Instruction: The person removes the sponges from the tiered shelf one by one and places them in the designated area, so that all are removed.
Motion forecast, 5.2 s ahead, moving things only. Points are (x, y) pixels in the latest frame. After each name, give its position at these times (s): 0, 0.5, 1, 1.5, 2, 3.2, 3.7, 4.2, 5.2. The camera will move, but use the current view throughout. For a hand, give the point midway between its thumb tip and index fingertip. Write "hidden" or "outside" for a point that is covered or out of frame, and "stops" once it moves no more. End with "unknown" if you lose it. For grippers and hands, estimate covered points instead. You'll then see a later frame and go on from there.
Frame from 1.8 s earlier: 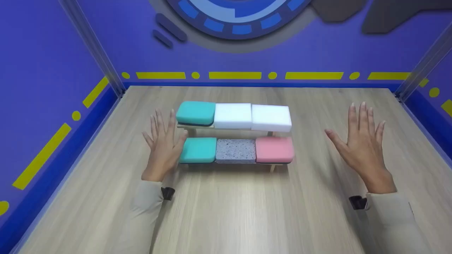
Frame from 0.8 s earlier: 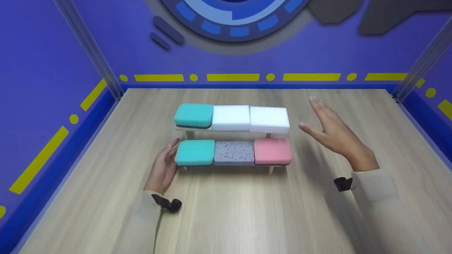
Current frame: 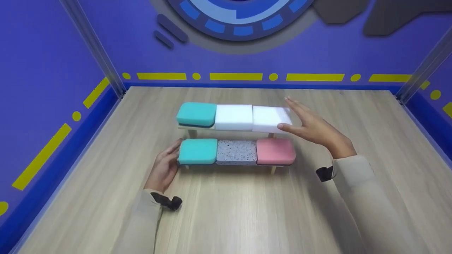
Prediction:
white foam sponge: (272, 119) (272, 119) (273, 119) (278, 118) (286, 117) (308, 118) (311, 127) (307, 133) (305, 138)

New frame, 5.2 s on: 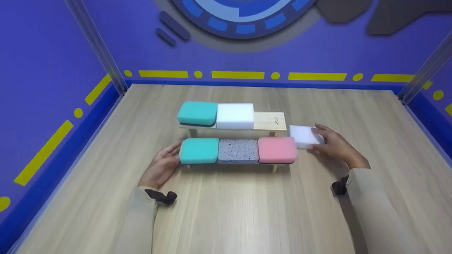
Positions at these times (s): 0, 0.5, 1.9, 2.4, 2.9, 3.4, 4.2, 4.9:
right hand: (314, 140) (313, 140) (312, 120) (305, 115) (289, 111) (273, 110) (254, 114) (248, 117)

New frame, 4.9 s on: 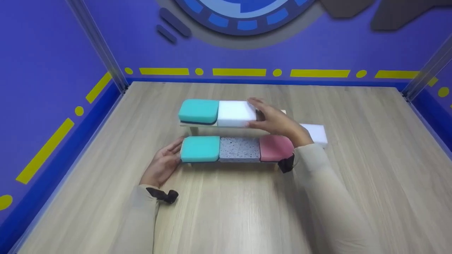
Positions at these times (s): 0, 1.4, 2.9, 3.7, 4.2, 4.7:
white foam sponge: (237, 114) (243, 109) (276, 109) (298, 110) (310, 112) (321, 116)
right hand: (249, 115) (256, 113) (290, 113) (312, 113) (324, 117) (334, 120)

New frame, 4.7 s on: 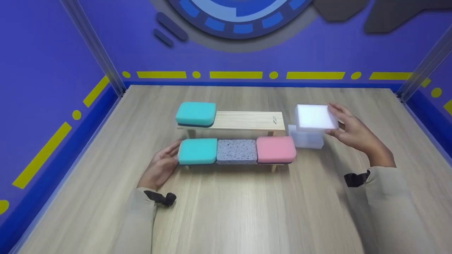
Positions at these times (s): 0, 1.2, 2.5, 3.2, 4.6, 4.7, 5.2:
white foam sponge: (316, 118) (338, 128) (340, 137) (339, 138) stops
right hand: (330, 121) (351, 130) (353, 139) (349, 142) (342, 127) (340, 126) (322, 118)

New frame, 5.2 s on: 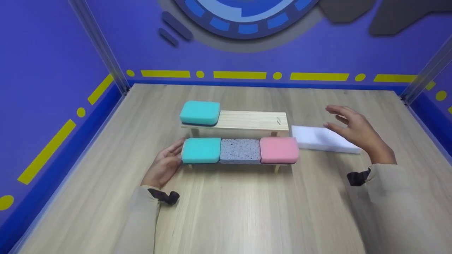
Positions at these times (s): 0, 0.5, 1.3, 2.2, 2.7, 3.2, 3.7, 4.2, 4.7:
right hand: (326, 119) (303, 111) (264, 108) (226, 113) (215, 114) (213, 115) (214, 117) (217, 117) (220, 117)

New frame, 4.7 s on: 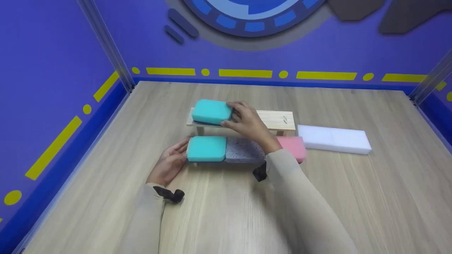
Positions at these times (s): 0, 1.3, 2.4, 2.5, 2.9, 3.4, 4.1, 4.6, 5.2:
teal scouring sponge: (213, 112) (238, 110) (261, 113) (263, 113) (274, 114) (285, 117) (299, 122) (309, 125) (318, 128)
right hand: (226, 116) (252, 115) (277, 118) (280, 118) (291, 120) (302, 123) (316, 129) (326, 132) (335, 135)

